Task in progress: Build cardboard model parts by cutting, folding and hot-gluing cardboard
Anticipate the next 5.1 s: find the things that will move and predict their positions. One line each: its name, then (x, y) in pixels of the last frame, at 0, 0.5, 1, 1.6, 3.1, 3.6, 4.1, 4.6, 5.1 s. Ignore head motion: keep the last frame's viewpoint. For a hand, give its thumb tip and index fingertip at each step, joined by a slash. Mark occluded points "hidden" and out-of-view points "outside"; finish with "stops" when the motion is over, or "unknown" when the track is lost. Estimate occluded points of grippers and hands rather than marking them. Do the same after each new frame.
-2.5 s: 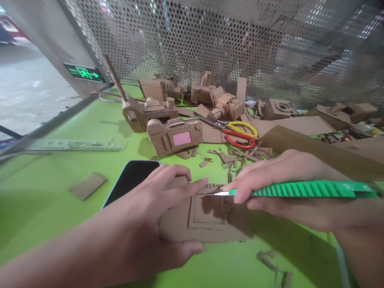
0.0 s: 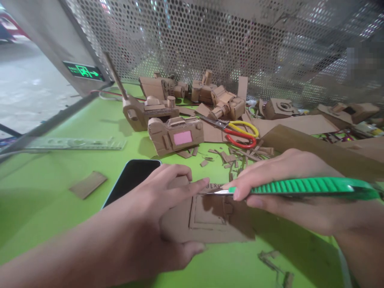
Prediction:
green utility knife: (297, 187) (300, 187) (302, 184) (289, 184) (311, 182) (297, 193) (293, 205) (303, 189) (286, 185)
cardboard panel with drawn outline: (208, 216) (208, 216) (207, 215) (208, 216) (207, 216) (209, 219) (211, 224) (214, 229) (213, 228)
right hand: (246, 206)/(236, 206) (250, 206)/(239, 206) (256, 203)/(246, 205) (250, 212)/(236, 205) (258, 202)/(249, 202) (247, 209)/(234, 204) (253, 232)/(228, 222) (247, 210)/(231, 202) (241, 207)/(227, 199)

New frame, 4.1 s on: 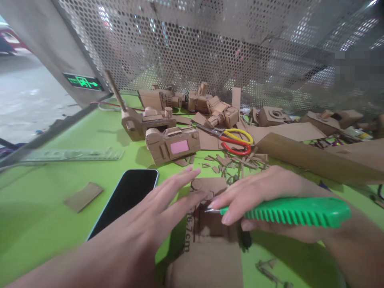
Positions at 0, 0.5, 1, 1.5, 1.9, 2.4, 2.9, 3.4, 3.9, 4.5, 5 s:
green utility knife: (282, 212) (290, 196) (276, 192) (273, 192) (275, 193) (271, 190) (278, 196) (288, 194) (293, 194) (290, 182) (276, 195)
cardboard panel with drawn outline: (208, 234) (211, 239) (210, 239) (209, 239) (208, 239) (208, 239) (210, 239) (209, 240) (208, 239) (218, 236) (216, 229)
right hand: (247, 240)/(222, 231) (242, 218)/(225, 211) (236, 215)/(222, 208) (237, 218)/(221, 208) (240, 216)/(225, 212) (237, 214)/(222, 208) (242, 216)/(228, 215) (249, 214)/(236, 212) (254, 209)/(239, 208) (244, 199)/(235, 196) (237, 220)/(224, 211)

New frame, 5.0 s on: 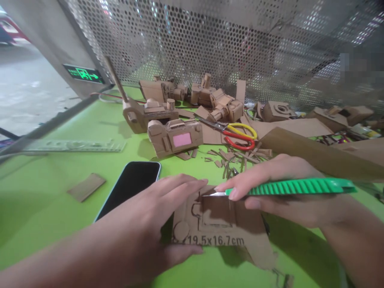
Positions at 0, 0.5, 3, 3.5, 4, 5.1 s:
green utility knife: (285, 188) (291, 190) (310, 198) (308, 182) (286, 185) (286, 178)
cardboard panel with drawn outline: (219, 222) (220, 221) hidden hidden hidden (213, 212)
right hand: (241, 212)/(229, 203) (246, 213)/(231, 207) (255, 208)/(242, 200) (250, 197)/(241, 193) (239, 203)/(230, 197) (247, 195)/(236, 193)

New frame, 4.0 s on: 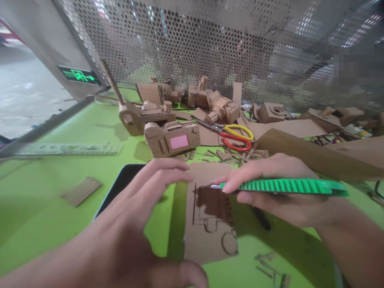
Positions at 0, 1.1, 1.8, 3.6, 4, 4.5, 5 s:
green utility knife: (280, 186) (281, 179) (279, 177) (308, 185) (298, 183) (274, 243) (267, 245)
cardboard panel with drawn outline: hidden (211, 214) (209, 216) (211, 220) (212, 215) (204, 214) (203, 214)
right hand: (236, 204)/(227, 199) (244, 196)/(233, 195) (243, 200)/(233, 194) (254, 201)/(241, 198) (232, 189)/(229, 187) (217, 220)/(217, 223) (220, 218)/(214, 214)

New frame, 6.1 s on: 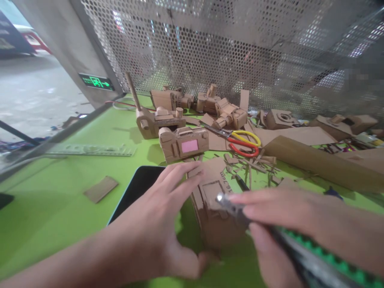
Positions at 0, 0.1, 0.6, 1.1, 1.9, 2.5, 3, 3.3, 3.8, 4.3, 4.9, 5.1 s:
green utility knife: (297, 248) (312, 212) (326, 196) (296, 197) (262, 189) (253, 190) (246, 190) (232, 200) (233, 185) stops
cardboard panel with drawn outline: (216, 208) (218, 206) (220, 213) (216, 227) (219, 225) (229, 239) (232, 243) (228, 250) (229, 245) (228, 242) (225, 230) (225, 230)
left hand: (204, 252)/(209, 174) (198, 252)/(208, 172) (198, 267)/(211, 177) (185, 272)/(223, 193) outside/(207, 182) outside/(204, 212) (202, 275)/(225, 193) outside/(222, 199) outside/(215, 205) outside/(214, 203) (205, 278)/(207, 190) (201, 269)/(206, 192)
right hand: (251, 221)/(241, 204) (260, 199)/(254, 189) (250, 172)/(251, 172) (246, 175)/(243, 176) (248, 168)/(234, 163) (247, 169)/(229, 165) (254, 175)/(222, 171) (244, 184)/(216, 183) (264, 142)/(260, 146) (288, 136)/(266, 148) (272, 181)/(275, 178) (280, 171)/(281, 177)

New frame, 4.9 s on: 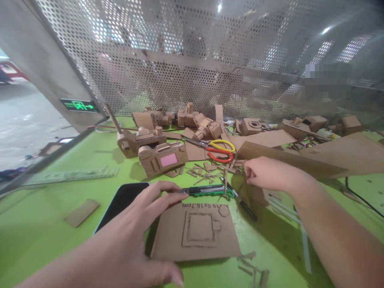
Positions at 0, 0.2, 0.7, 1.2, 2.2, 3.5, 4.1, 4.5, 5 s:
red and yellow scissors: (213, 149) (213, 149) (213, 149) (213, 149) (213, 149) (224, 147) (248, 160) (240, 164) (234, 169)
narrow cardboard strip: hidden hidden (221, 165) (188, 196) (154, 168) (169, 170) (161, 199) (168, 216) (169, 251)
left hand: (180, 279)/(183, 198) (178, 272)/(182, 200) (177, 208)/(176, 198) (173, 206)/(176, 205) (162, 186)/(158, 186) (167, 187)/(166, 182) (159, 207)/(145, 205) (170, 260)/(168, 248) outside/(187, 214)
right hand: (246, 182)/(249, 179) (250, 172)/(251, 177) (227, 146)/(226, 150) (197, 190)/(198, 188) (259, 195)/(249, 195) (224, 155)/(228, 152) (243, 178)/(237, 178) (233, 175)/(234, 181) (228, 177)/(230, 185)

